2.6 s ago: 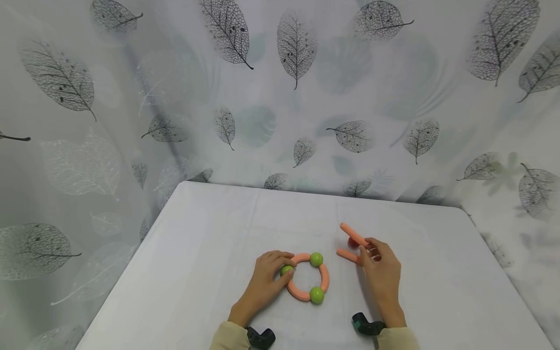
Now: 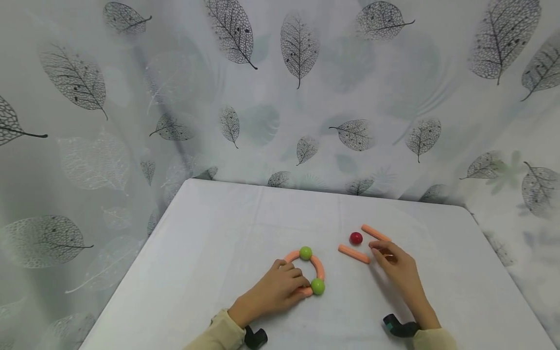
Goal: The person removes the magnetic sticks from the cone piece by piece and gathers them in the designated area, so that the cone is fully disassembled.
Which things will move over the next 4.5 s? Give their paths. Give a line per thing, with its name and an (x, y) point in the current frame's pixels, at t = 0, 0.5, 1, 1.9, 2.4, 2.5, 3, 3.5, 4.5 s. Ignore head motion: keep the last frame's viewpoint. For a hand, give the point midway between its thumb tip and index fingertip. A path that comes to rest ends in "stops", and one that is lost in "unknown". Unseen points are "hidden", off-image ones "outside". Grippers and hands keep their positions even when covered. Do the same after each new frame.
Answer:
green magnetic ball: (318, 287) (317, 281) (318, 279) (319, 278) (319, 279) (320, 278) (322, 278) (321, 264) (314, 238)
green magnetic ball: (305, 253) (295, 253) stops
curved orange magnetic stick: (319, 267) (312, 263) stops
curved orange magnetic stick: (291, 257) (283, 261) stops
right hand: (374, 248) (349, 260) (325, 272) (317, 279) (318, 279) (318, 279) (321, 277) (321, 263) (315, 237)

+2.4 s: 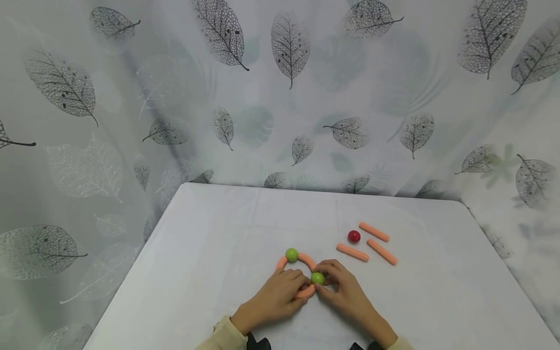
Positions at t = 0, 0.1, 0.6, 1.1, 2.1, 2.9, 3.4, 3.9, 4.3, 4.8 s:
green magnetic ball: (318, 279) (318, 279) (321, 278) (319, 264) (312, 238) stops
left hand: (313, 292) (314, 292) (312, 294) (312, 294) (313, 296) (294, 264) (289, 258) (288, 257) (287, 256) (287, 261)
right hand: (316, 279) (317, 279) (319, 277) (318, 263) (312, 237) (312, 239) (317, 236) (302, 250) (298, 254) (298, 256)

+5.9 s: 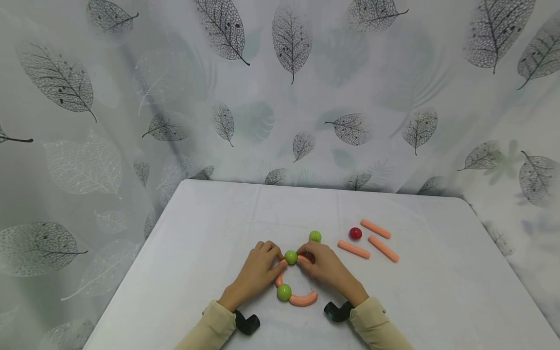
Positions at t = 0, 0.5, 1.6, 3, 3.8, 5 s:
curved orange magnetic stick: (307, 262) (307, 263) (321, 249) (311, 253) (313, 247) hidden
right hand: (298, 260) (299, 261) (315, 243) (316, 256) (317, 249) (299, 256)

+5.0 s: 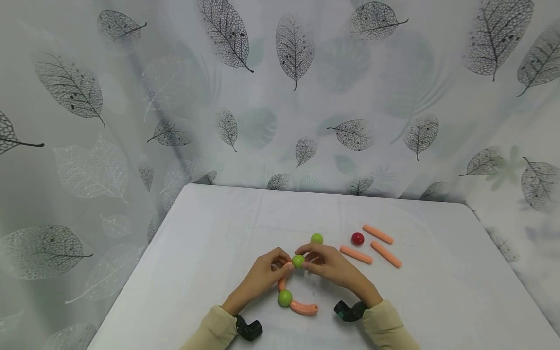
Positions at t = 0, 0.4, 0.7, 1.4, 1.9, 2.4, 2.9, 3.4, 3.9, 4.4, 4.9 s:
green magnetic ball: (298, 262) (298, 262) (299, 264) (307, 253) (331, 232) (334, 235) (334, 239) (334, 237) stops
left hand: (295, 266) (296, 266) (295, 267) (294, 266) (294, 265) (294, 266) (293, 267) (293, 267) (290, 265) (280, 279) (287, 284)
right hand: (301, 260) (300, 261) (300, 265) (308, 254) (333, 233) (336, 236) (336, 239) (338, 237) (341, 234) (332, 257) (313, 288)

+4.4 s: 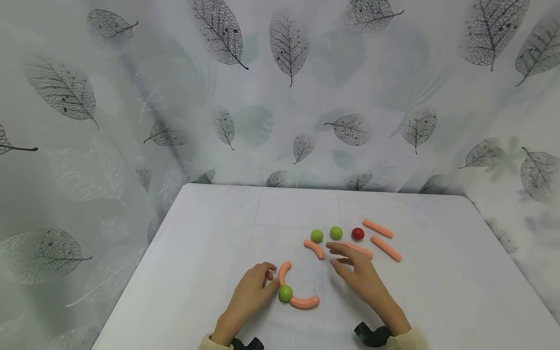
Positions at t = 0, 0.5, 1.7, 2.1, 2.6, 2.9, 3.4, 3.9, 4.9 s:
green magnetic ball: (285, 293) (287, 294) (294, 286) (295, 286) (297, 286) (295, 287) (296, 287) (291, 282) (289, 280)
curved orange magnetic stick: (304, 303) (305, 304) (308, 303) (309, 302) (312, 301) (312, 301) (315, 299) (329, 286) (350, 273)
curved orange magnetic stick: (283, 272) (284, 272) (301, 268) (302, 270) (304, 270) (304, 271) (309, 274) (306, 270) (307, 270)
left hand: (279, 277) (287, 281) (301, 275) (302, 275) (303, 276) (303, 276) (301, 276) (296, 272) (294, 270)
right hand: (331, 254) (313, 285) (306, 301) (307, 302) (310, 302) (310, 302) (312, 299) (326, 285) (348, 271)

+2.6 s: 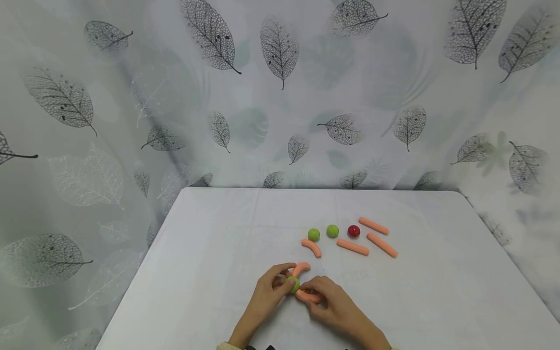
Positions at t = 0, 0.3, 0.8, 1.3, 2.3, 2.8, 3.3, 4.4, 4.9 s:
curved orange magnetic stick: (308, 297) (309, 297) (312, 296) (325, 282) (345, 269) (345, 269) hidden (347, 269) (347, 269)
curved orange magnetic stick: (300, 267) (300, 269) (305, 272) (302, 268) (303, 267) (303, 269) (309, 277) (319, 295) (321, 295)
left hand: (299, 273) (299, 274) (298, 274) (293, 270) (291, 268) (292, 271) (297, 277) (311, 292) (310, 291)
right hand: (306, 299) (306, 298) (309, 295) (322, 282) (344, 267) (342, 268) (330, 271) (322, 296) (322, 298)

